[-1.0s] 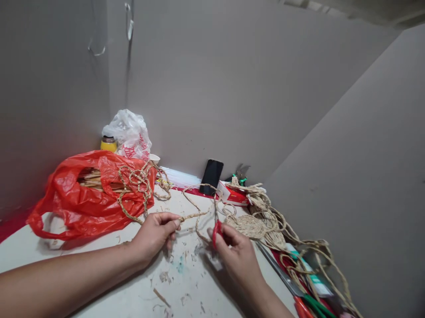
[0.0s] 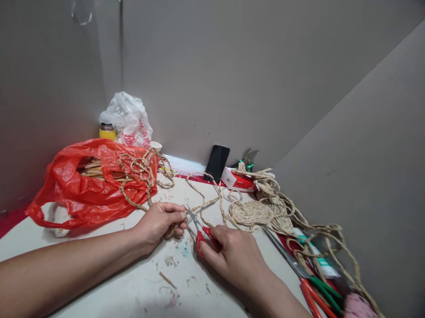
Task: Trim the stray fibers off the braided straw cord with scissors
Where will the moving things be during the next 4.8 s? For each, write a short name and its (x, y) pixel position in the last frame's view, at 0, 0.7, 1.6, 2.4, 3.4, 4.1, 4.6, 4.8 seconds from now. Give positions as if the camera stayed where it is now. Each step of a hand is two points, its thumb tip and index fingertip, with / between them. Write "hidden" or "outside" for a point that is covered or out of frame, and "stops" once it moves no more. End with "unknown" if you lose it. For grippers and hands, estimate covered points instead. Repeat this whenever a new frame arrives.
small red-handled scissors: (199, 230) (217, 219) (223, 214) (224, 212) (234, 209) (222, 215) (199, 225) (199, 224)
braided straw cord: (189, 211) (195, 214) (205, 231) (208, 231) (207, 226) (191, 205) stops
left hand: (188, 214)/(186, 214) (192, 218)/(190, 215) (207, 243)/(205, 230) (210, 238)/(209, 252) (207, 234)/(201, 227) (190, 207)/(186, 211) (187, 207)/(184, 208) (190, 209)/(186, 210)
right hand: (205, 240)/(215, 252) (210, 215)/(206, 233) (215, 217)/(220, 231) (218, 214)/(222, 228) (225, 213)/(226, 222) (214, 224)/(223, 239) (204, 235)/(212, 239) (203, 235)/(210, 240)

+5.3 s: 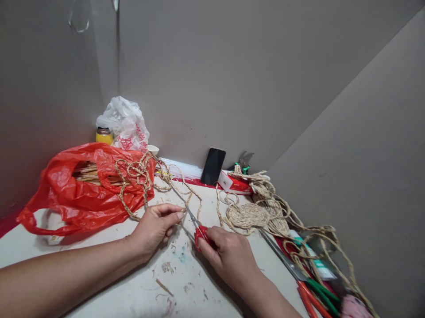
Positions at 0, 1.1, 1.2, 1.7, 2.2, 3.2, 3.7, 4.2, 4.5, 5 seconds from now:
left hand: (187, 213)/(183, 213) (186, 212)/(182, 212) (187, 214)/(183, 213) (179, 206)/(179, 203) (185, 211)/(180, 208) (188, 216)/(184, 215) (185, 214)/(185, 223) (184, 214)/(182, 222) (184, 211)/(182, 218) (183, 210)/(180, 208)

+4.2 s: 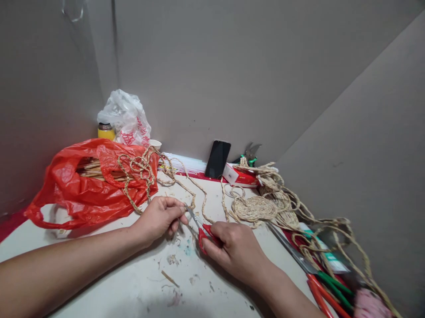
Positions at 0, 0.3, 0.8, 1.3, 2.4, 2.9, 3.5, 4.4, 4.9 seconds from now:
small red-handled scissors: (201, 229) (202, 226) (203, 221) (221, 208) (376, 183) (348, 187) (262, 202) (242, 200) (239, 204)
braided straw cord: (189, 208) (190, 205) (190, 200) (199, 215) (209, 170) (198, 99) (228, 219) (213, 223) (212, 226)
left hand: (188, 208)/(186, 216) (188, 205)/(186, 212) (187, 204)/(184, 202) (198, 216)/(199, 213) (117, 150)/(118, 158) unknown
right hand: (206, 238)/(217, 249) (208, 233)/(217, 248) (208, 231)/(217, 241) (215, 211)/(208, 226) (358, 178)/(341, 185) (328, 186)/(315, 188) (256, 201)/(244, 206) (237, 202)/(230, 211) (230, 209)/(231, 221)

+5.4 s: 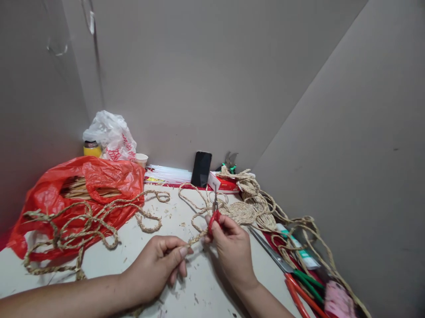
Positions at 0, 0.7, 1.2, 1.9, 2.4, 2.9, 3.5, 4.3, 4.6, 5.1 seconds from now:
small red-handled scissors: (215, 213) (207, 221) (194, 240) (190, 247) (189, 248) (189, 246) (188, 247) (194, 236) (197, 228) (199, 225)
braided straw cord: (196, 238) (181, 219) (176, 221) (175, 226) (176, 225) (175, 226) (176, 228) (179, 223) (179, 221) (187, 241)
left hand: (190, 248)/(192, 266) (177, 223)/(176, 230) (174, 225)/(175, 229) (176, 232)/(176, 238) (176, 232)/(175, 239) (174, 233)/(175, 238) (177, 236)/(175, 242) (175, 230)/(175, 232) (176, 231)/(174, 225) (186, 249)/(185, 243)
right hand: (208, 218)/(209, 225) (203, 228)/(208, 237) (203, 251)/(211, 256) (196, 257)/(206, 266) (198, 258)/(207, 272) (199, 258)/(209, 272) (198, 260)/(210, 272) (198, 247)/(214, 257) (198, 239)/(212, 253) (193, 231)/(201, 244)

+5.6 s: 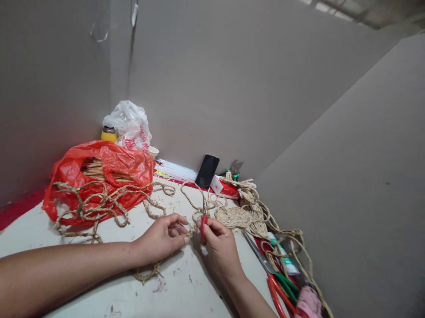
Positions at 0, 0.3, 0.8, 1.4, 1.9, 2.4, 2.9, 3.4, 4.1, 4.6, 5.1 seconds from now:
small red-handled scissors: (204, 218) (202, 218) (204, 218) (204, 220) (196, 226) (194, 229) (196, 230) (201, 223) (187, 232) stops
braided straw cord: (193, 231) (189, 229) (192, 232) (192, 231) (184, 212) stops
left hand: (190, 241)/(188, 229) (180, 238)/(184, 240) (193, 236)/(192, 235) (193, 236)/(193, 233) (183, 218)/(184, 215) (183, 218)/(182, 218) (182, 217)/(183, 216) (181, 217)/(182, 210) (188, 221)/(189, 222) (190, 220)/(186, 229) (188, 218)/(183, 230)
right hand: (200, 222)/(201, 232) (198, 225)/(200, 235) (199, 220)/(199, 231) (199, 220)/(200, 230) (200, 238)/(209, 245) (200, 239)/(208, 247) (200, 237)/(209, 250) (203, 231)/(213, 244) (191, 241)/(197, 254) (188, 243)/(192, 253) (185, 240)/(188, 252)

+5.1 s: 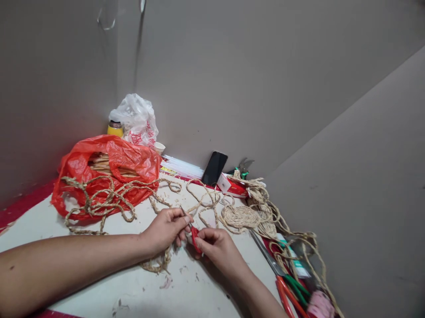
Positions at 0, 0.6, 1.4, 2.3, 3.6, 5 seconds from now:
small red-handled scissors: (193, 230) (193, 231) (191, 226) (213, 219) (238, 215) (205, 234)
braided straw cord: (191, 211) (191, 212) (188, 211) (196, 229) (210, 230) (193, 215)
left hand: (196, 216)/(190, 227) (197, 216)/(189, 226) (193, 213)/(184, 225) (200, 229)/(197, 210) (207, 236)/(200, 239) (193, 218)/(189, 217)
right hand: (192, 238)/(195, 250) (191, 239)/(191, 244) (193, 239)/(194, 241) (204, 222)/(201, 227) (224, 216)/(228, 229) (211, 243)/(215, 244)

